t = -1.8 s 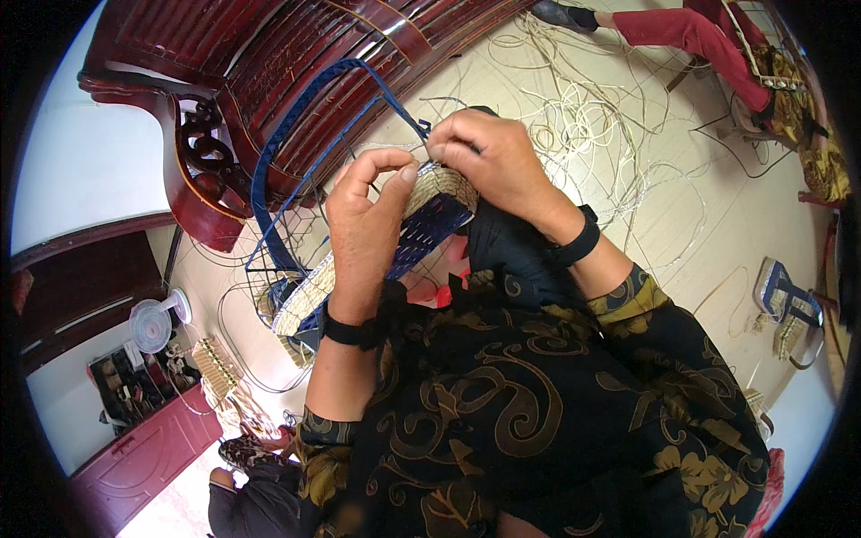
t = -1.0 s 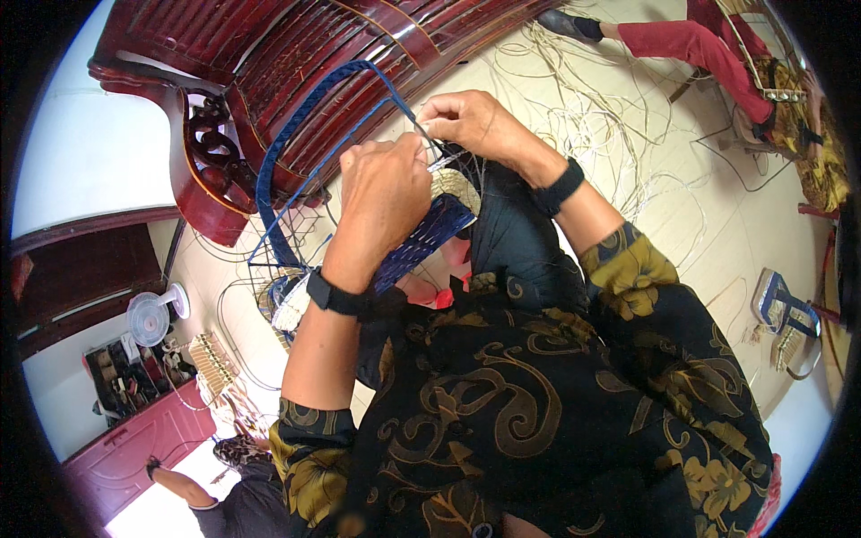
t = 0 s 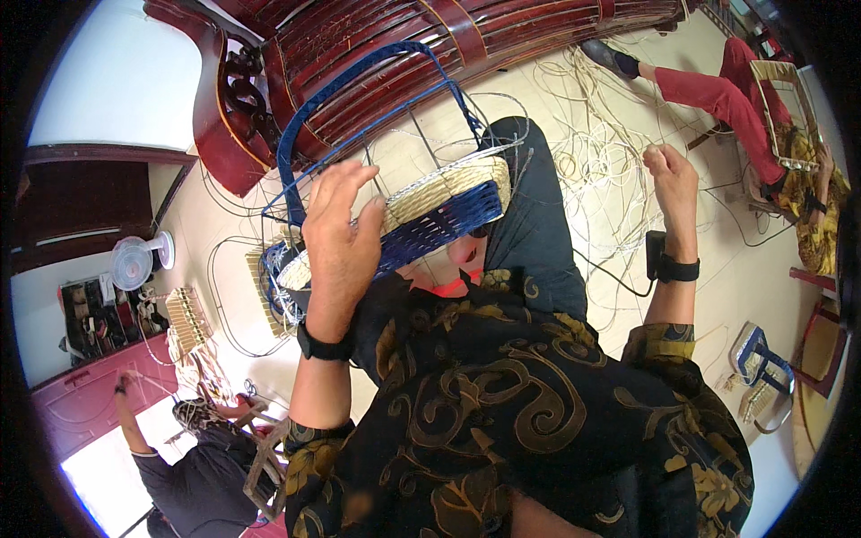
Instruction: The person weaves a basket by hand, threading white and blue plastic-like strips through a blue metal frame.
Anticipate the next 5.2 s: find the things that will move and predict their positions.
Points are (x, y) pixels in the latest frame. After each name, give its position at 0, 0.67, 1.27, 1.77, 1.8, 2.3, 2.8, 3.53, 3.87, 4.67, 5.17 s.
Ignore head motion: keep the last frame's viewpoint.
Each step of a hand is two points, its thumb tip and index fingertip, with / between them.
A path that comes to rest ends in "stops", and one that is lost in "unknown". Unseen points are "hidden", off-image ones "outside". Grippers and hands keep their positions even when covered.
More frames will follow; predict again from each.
blue and cream woven basket with blue handle: (404, 208) (420, 210) (428, 205) (428, 199) (430, 200) (404, 212) (415, 207) (434, 193) (440, 188) (427, 201) (427, 201)
white weaving strip: (478, 153) (474, 156) (468, 155) (482, 148) (481, 149) (478, 150) (474, 159) (455, 160) (442, 159) (457, 161) (395, 204)
left hand: (384, 187)/(383, 162) (448, 157)/(453, 141) (448, 156)/(466, 138) (427, 168)/(410, 165) (427, 173)/(412, 171) (366, 184)/(357, 143) (431, 142)/(428, 133) (422, 158)/(451, 148) (431, 162)/(441, 149) (382, 215)/(382, 177) (374, 249)/(375, 230)
right hand: (651, 141)/(647, 153) (476, 100)/(483, 102) (459, 99)/(458, 104) (525, 53)/(533, 63) (524, 65)/(533, 74) (607, 68)/(587, 87) (530, 156)/(534, 163) (451, 125)/(453, 126) (449, 121)/(451, 123) (640, 55)/(627, 65) (646, 40)/(631, 15)

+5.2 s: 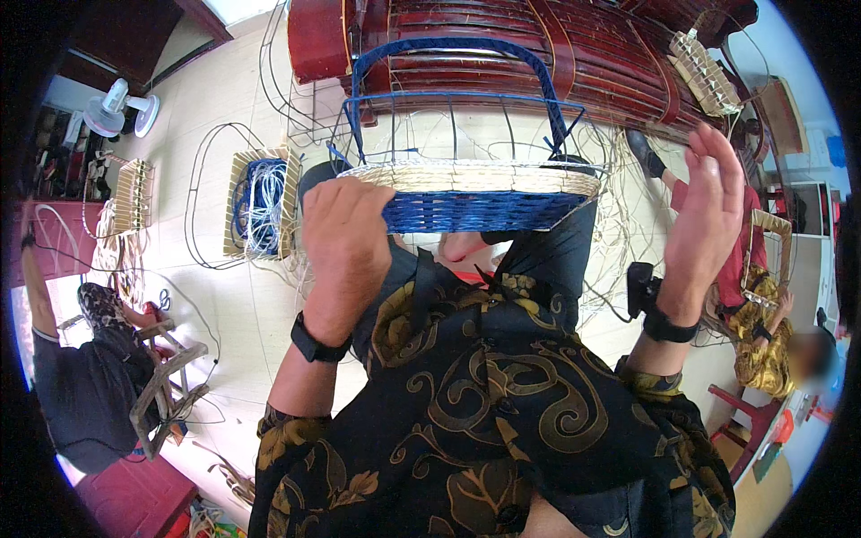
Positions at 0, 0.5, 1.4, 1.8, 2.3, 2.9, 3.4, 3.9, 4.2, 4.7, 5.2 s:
blue and cream woven basket with blue handle: (464, 176) (462, 171) (477, 173) (471, 172) (469, 172) (468, 178) (471, 176) (480, 170) (478, 168) (483, 168) (476, 168)
white weaving strip: (430, 161) (393, 158) (474, 138) (469, 133) (471, 130) (455, 166) (489, 156) (414, 153) (462, 142) (456, 142) (420, 151)
left hand: (383, 195)/(397, 176) (302, 197)/(314, 184) (469, 131)/(478, 102) (483, 91)/(489, 89) (463, 124)/(489, 87) (438, 245)/(439, 244) (412, 332)/(410, 331) (364, 215)/(356, 189) (401, 147)/(414, 129) (420, 131)/(451, 128) (375, 160)/(373, 153)
right hand: (704, 147)/(700, 125) (437, 145)/(458, 138) (499, 97)/(501, 94) (492, 103)/(493, 98) (495, 99)/(502, 96) (503, 160)/(501, 150) (582, 150)/(584, 147) (439, 135)/(435, 123) (479, 110)/(485, 109) (469, 105)/(467, 102) (458, 137)/(452, 125)

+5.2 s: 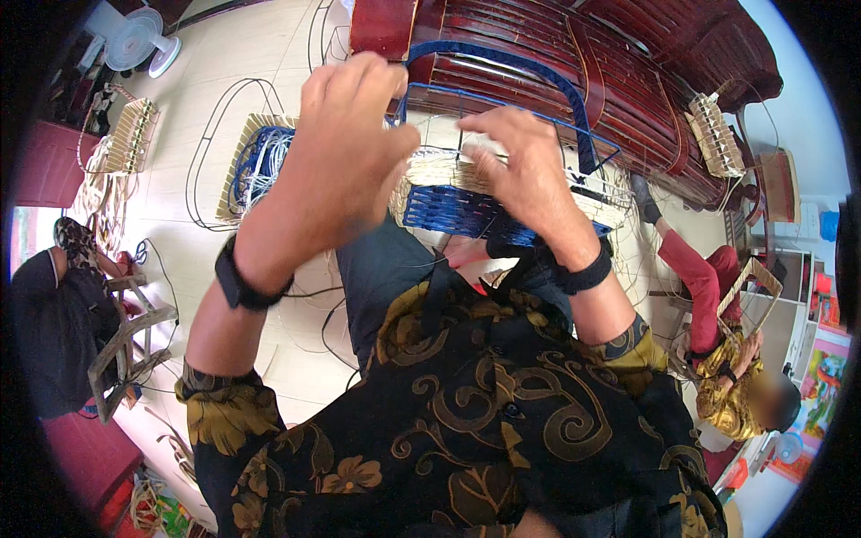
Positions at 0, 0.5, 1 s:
white weaving strip: (441, 148) (492, 143) (503, 138)
left hand: (400, 147)/(400, 139) (306, 166)/(319, 145) (426, 146)/(427, 156)
right hand: (477, 142)/(473, 130) (574, 189)/(562, 185) (585, 163)/(600, 114)

